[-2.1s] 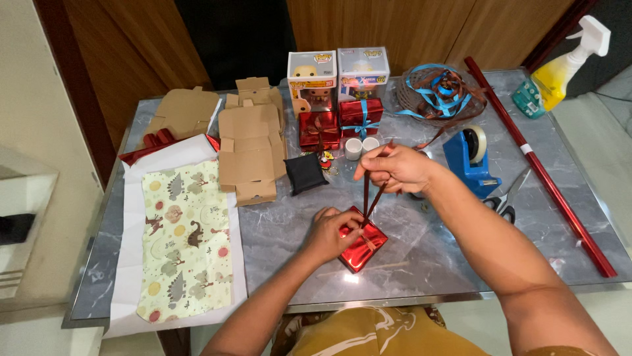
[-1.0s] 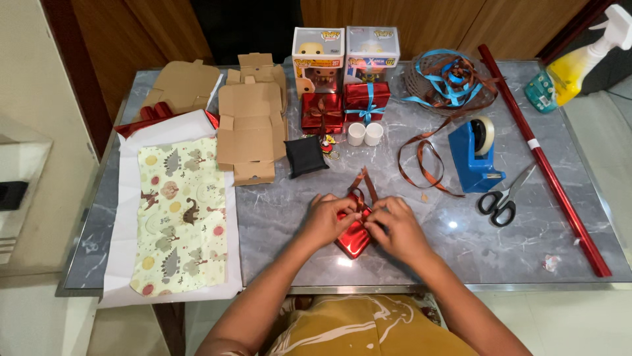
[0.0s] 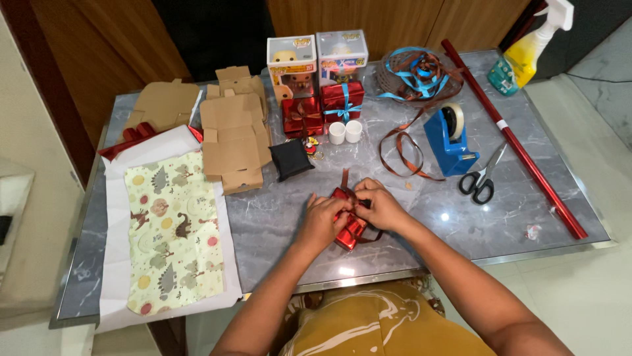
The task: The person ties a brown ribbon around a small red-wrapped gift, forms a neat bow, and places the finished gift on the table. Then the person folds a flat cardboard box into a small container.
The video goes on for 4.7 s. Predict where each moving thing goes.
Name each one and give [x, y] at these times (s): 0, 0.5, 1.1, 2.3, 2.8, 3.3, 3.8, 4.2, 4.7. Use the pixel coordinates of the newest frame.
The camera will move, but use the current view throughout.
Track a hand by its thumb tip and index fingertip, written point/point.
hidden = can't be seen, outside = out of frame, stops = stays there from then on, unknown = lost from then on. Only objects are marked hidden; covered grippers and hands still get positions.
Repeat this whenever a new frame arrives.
small red-wrapped gift: [347, 221] [352, 218] [353, 211] [349, 208] [349, 208] [352, 210] [351, 211] [351, 211] [346, 210]
left hand: [345, 216]/[347, 207] [346, 213]/[348, 205] [346, 211]/[350, 201] [346, 210]/[348, 204] [346, 211]/[348, 205] [345, 211]/[346, 205] [345, 210]/[346, 206] [345, 211]/[346, 205] [337, 215]/[331, 211]
right hand: [356, 208]/[355, 203] [358, 215]/[359, 208] [355, 209]/[351, 203] [357, 205]/[358, 199] [359, 207]/[359, 199] [364, 197]/[360, 190] [365, 186]/[358, 186] [388, 192]/[388, 191] [389, 191]/[391, 192]

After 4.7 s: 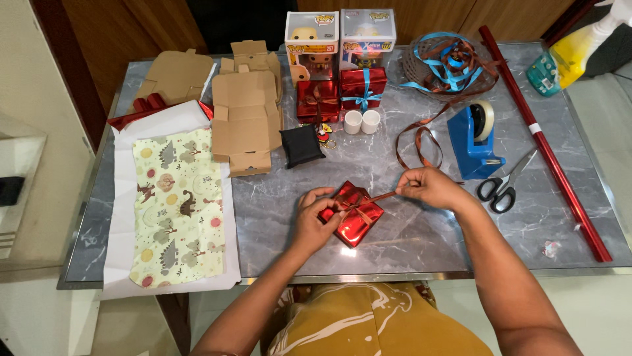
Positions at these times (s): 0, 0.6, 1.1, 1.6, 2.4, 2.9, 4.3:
left hand: [341, 214]/[336, 209] [328, 232]/[307, 196] [327, 197]/[342, 179] [331, 203]/[329, 193] [335, 226]/[331, 220] [331, 209]/[322, 206] [340, 212]/[331, 220]
right hand: [398, 193]/[401, 195] [405, 194]/[406, 177] [384, 181]/[378, 166] [376, 191]/[378, 189] [382, 194]/[380, 195] [372, 217]/[376, 210] [385, 210]/[383, 212]

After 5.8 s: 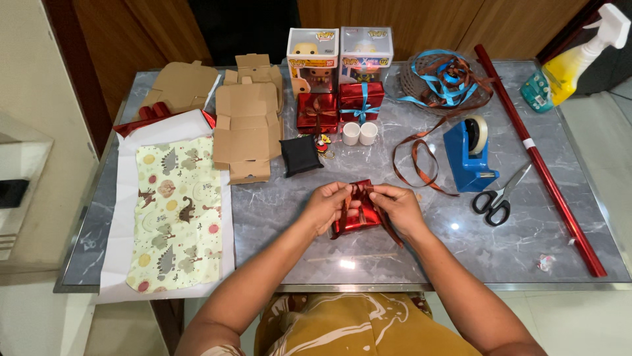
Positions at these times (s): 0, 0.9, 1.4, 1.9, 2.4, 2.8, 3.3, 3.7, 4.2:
left hand: [348, 187]/[355, 191] [355, 191]/[360, 189] [356, 195]/[361, 189] [357, 193]/[358, 173] [364, 197]/[361, 183] [358, 193]/[357, 188] [358, 194]/[356, 186] [358, 193]/[353, 187] [358, 196]/[353, 193]

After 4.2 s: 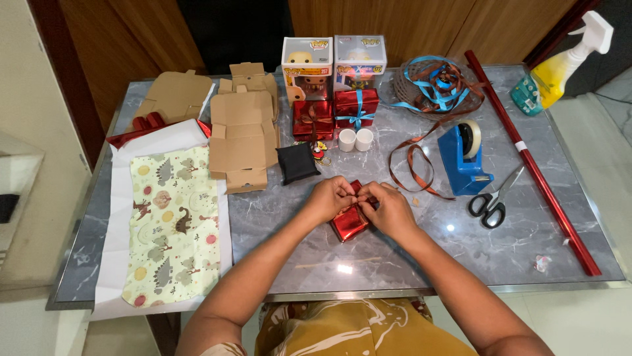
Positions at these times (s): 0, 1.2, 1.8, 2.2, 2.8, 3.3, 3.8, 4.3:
left hand: [355, 200]/[349, 196] [356, 205]/[354, 199] [352, 202]/[348, 197] [340, 208]/[340, 201] [336, 202]/[334, 197] [337, 200]/[336, 195] [343, 205]/[342, 191] [353, 191]/[355, 175]
right hand: [361, 204]/[364, 195] [367, 199]/[362, 197] [369, 192]/[367, 193] [373, 192]/[372, 193] [377, 192]/[377, 192] [376, 192]/[370, 187] [375, 192]/[371, 185] [362, 186]/[360, 181]

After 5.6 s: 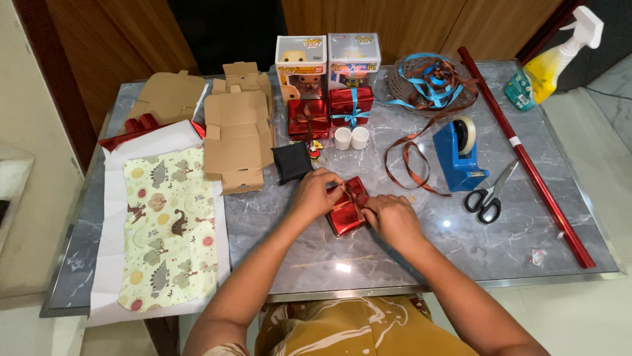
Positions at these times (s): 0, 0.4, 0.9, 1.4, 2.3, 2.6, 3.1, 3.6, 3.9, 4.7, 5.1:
left hand: [342, 188]/[340, 184] [356, 186]/[356, 180] [346, 183]/[342, 173] [345, 203]/[343, 196] [362, 208]/[342, 182] [354, 209]/[349, 190] [354, 213]/[352, 206] [340, 215]/[347, 209] [349, 222]/[350, 213] [353, 202]/[344, 195] [343, 181]/[341, 179]
right hand: [364, 213]/[368, 209] [344, 225]/[351, 220] [373, 198]/[350, 189] [361, 201]/[370, 198] [362, 201]/[361, 193] [366, 200]/[367, 195] [365, 200]/[368, 194] [365, 199]/[366, 195] [371, 199]/[363, 186] [371, 189]/[375, 181] [353, 183]/[354, 178]

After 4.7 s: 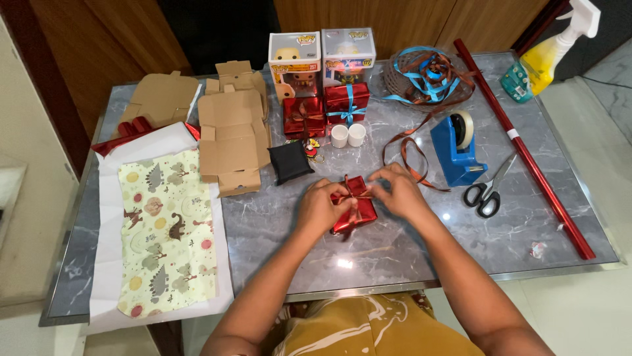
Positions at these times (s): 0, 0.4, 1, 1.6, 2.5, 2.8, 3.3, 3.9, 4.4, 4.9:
left hand: [352, 202]/[343, 196] [342, 181]/[340, 179] [346, 183]/[342, 181] [351, 193]/[347, 188] [346, 194]/[341, 188] [346, 192]/[343, 187] [347, 188]/[343, 186] [346, 191]/[341, 189] [345, 190]/[343, 173] [343, 188]/[350, 180]
right hand: [370, 189]/[374, 181] [352, 183]/[352, 178] [353, 186]/[357, 185] [359, 187]/[357, 181] [360, 191]/[355, 175] [359, 191]/[354, 178] [355, 189]/[358, 185] [356, 184]/[354, 185] [366, 188]/[355, 173] [351, 197]/[356, 191]

